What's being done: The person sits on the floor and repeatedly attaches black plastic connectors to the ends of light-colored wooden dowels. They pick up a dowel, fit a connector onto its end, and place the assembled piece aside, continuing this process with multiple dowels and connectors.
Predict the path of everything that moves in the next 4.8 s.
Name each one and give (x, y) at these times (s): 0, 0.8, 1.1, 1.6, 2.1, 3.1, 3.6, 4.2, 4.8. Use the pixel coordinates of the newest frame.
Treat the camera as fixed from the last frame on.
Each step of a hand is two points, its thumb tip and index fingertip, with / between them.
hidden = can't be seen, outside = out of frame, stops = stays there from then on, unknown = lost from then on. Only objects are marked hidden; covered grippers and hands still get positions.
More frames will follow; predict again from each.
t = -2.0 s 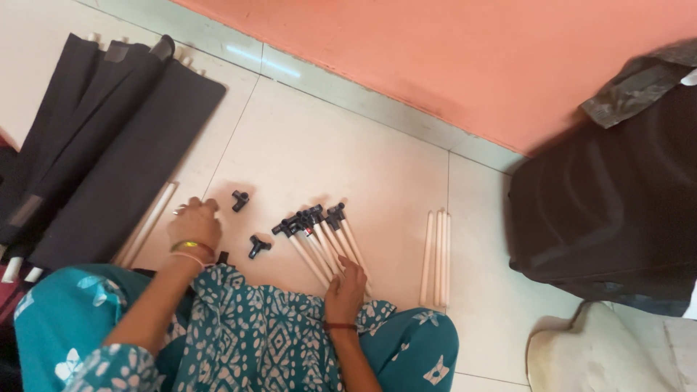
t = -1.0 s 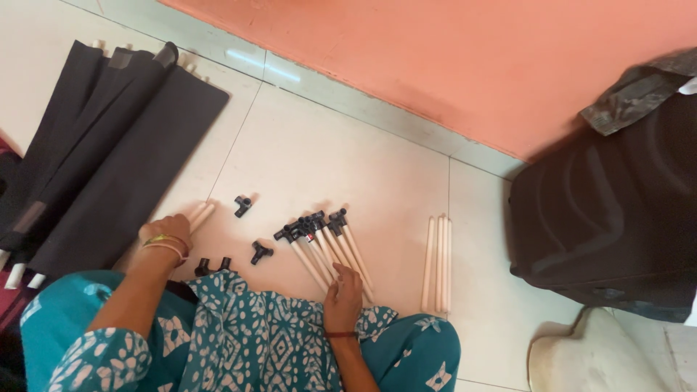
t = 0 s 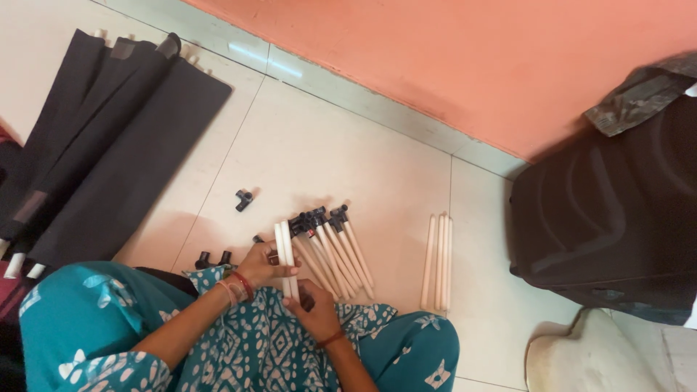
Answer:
light wooden dowel: (283, 259) (305, 256) (303, 257) (296, 257) (275, 276) (297, 260) stops
light wooden dowel: (291, 259) (312, 256) (310, 257) (302, 257) (271, 282) (313, 276) stops
left hand: (297, 272)/(297, 256) (260, 330)/(259, 327) (260, 304)/(261, 300) (256, 326)/(262, 320) (274, 322)/(278, 292) (247, 340)/(247, 318) (253, 314)/(248, 274) (241, 317)/(239, 296) (257, 315)/(258, 302)
right hand: (285, 298)/(289, 289) (310, 281)/(305, 281) (309, 281)/(306, 280) (311, 283)/(313, 278) (285, 311)/(295, 287) (279, 335)/(299, 346) (328, 313)/(337, 312) (313, 307)/(320, 287) (289, 323)/(278, 316)

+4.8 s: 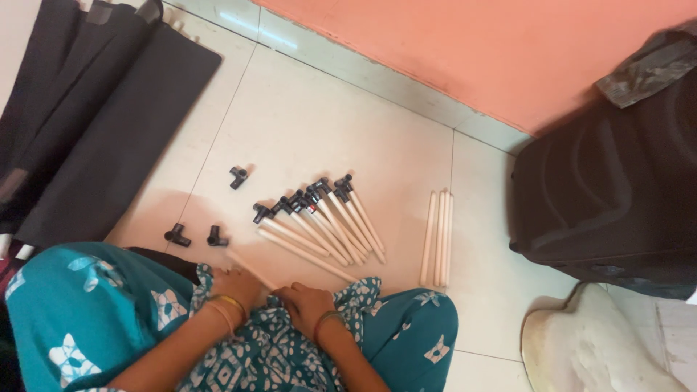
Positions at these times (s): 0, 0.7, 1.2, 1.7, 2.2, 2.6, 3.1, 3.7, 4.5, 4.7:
light wooden dowel: (255, 272) (277, 252) (277, 252) (277, 252) (277, 252) (277, 252) (277, 252) (277, 252) (281, 259) (278, 258)
light wooden dowel: hidden hidden (110, 179) (110, 179) (110, 179) (110, 179) hidden hidden (213, 205) (220, 205)
light wooden dowel: hidden (123, 177) (123, 177) (123, 177) (123, 177) (123, 177) (123, 177) (150, 193) (209, 222) (211, 224)
black fabric panel with rods: (120, 135) (116, 138) (108, 116) (91, 113) (109, 119) (108, 120) (102, 124) (108, 135) stops
left hand: (254, 293)/(254, 281) (124, 191)/(100, 143) (58, 158)/(48, 140) (50, 169)/(30, 148) (76, 165)/(70, 158) (91, 158)/(88, 159) (114, 170)/(88, 161) (150, 197)/(119, 164) (207, 229)/(198, 221) (218, 222)/(209, 219)
right hand: (286, 301)/(275, 294) (293, 287)/(285, 279) (296, 284)/(288, 279) (296, 284)/(288, 278) (295, 283)/(287, 277) (294, 283)/(288, 279) (296, 283)/(289, 278) (296, 283)/(289, 279) (304, 285)/(301, 270) (308, 276)/(306, 261)

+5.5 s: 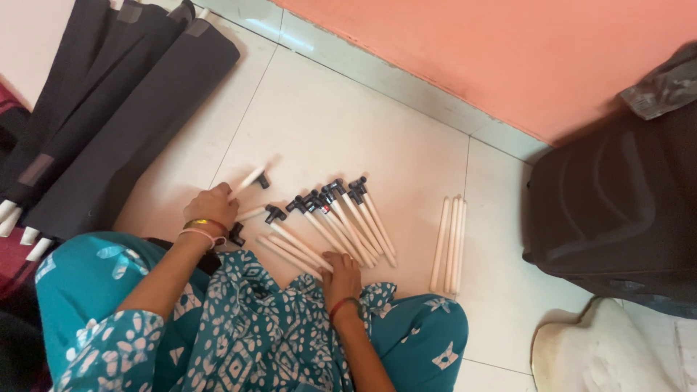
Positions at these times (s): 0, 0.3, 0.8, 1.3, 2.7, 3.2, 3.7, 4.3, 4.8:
light wooden dowel: (302, 247) (307, 239) (337, 222) (353, 230) (322, 244) (319, 245) stops
light wooden dowel: (241, 187) (236, 199) (227, 212) stops
left hand: (235, 201)/(225, 198) (224, 207)/(221, 201) (272, 218)/(283, 193) (272, 220)/(285, 206) (282, 197)/(282, 216) (267, 192)/(283, 213) (291, 231)/(291, 198) (291, 233)/(288, 199) (292, 230)/(294, 208)
right hand: (322, 268)/(324, 257) (333, 257)/(333, 250) (347, 255)/(335, 256) (345, 259)/(341, 259) (324, 259)/(319, 253) (322, 260)/(318, 254) stops

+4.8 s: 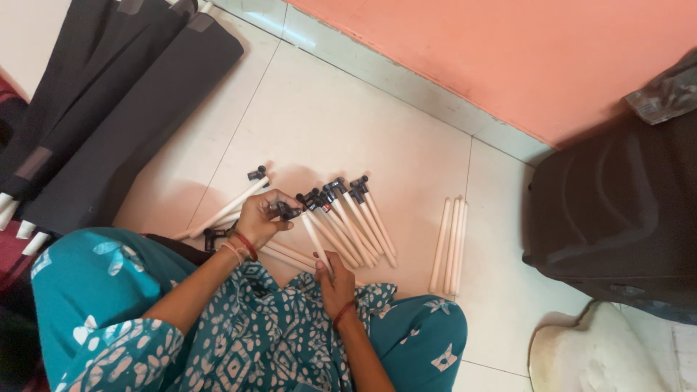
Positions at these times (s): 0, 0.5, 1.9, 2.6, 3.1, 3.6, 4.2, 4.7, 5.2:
left hand: (293, 227)/(295, 206) (295, 215)/(298, 198) (292, 206)/(297, 197) (293, 209)/(298, 205) (288, 204)/(290, 203) (288, 208)/(292, 205) (287, 207)/(289, 205) (288, 211)/(291, 204) (289, 212)/(292, 205)
right hand: (319, 259)/(316, 254) (320, 258)/(317, 253) (321, 259)/(325, 248) (318, 263)/(313, 259) (329, 260)/(332, 254) (325, 263)/(316, 268) (329, 259)/(330, 253) stops

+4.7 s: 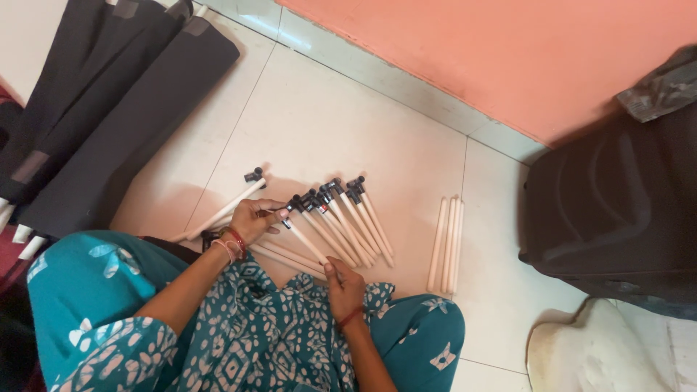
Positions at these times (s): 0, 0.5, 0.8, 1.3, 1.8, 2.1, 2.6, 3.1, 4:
light wooden dowel: (309, 246) (309, 246) (309, 246) (311, 243) (313, 241) (312, 241) (324, 234) stops
black plastic connector: (282, 218) (282, 218) (282, 217) (281, 215) (284, 215) (284, 215) (295, 204) stops
left hand: (286, 213)/(289, 205) (287, 214)/(290, 207) (287, 214)/(290, 207) (285, 208)/(286, 204) (285, 206)/(288, 198) (286, 208)/(289, 203) (281, 204)/(281, 197) (266, 200)/(270, 197) (245, 199)/(247, 193)
right hand: (327, 263)/(326, 258) (328, 264)/(325, 259) (328, 264)/(325, 258) (327, 260)/(328, 254) (330, 258)/(331, 249) (328, 261)/(328, 249) (344, 257)/(345, 246) (358, 258)/(362, 246) (333, 266)/(331, 254)

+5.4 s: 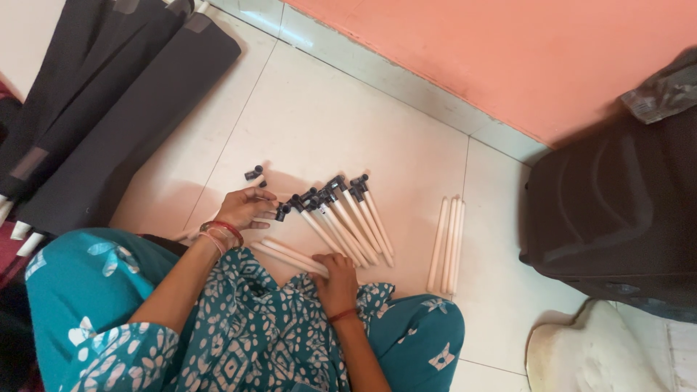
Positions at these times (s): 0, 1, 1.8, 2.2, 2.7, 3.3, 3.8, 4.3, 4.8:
light wooden dowel: (291, 260) (295, 249) (297, 252) (295, 251) (293, 254) (306, 244) (302, 245) (307, 236) (301, 238)
black plastic connector: (281, 211) (278, 203) (260, 192) (271, 200) (275, 194) (280, 203) (276, 207) (271, 198) (269, 200)
left hand: (274, 205)/(274, 200) (272, 212)/(276, 196) (251, 184)/(252, 182) (265, 195)/(263, 185) (267, 201)/(266, 186) (267, 194)/(275, 188) (276, 194)/(287, 193) (266, 183)/(282, 192) (264, 183)/(278, 197)
right hand: (311, 275)/(314, 257) (323, 264)/(326, 254) (351, 264)/(343, 249) (317, 269)/(317, 258) (316, 272)/(313, 259) (320, 262)/(320, 253) stops

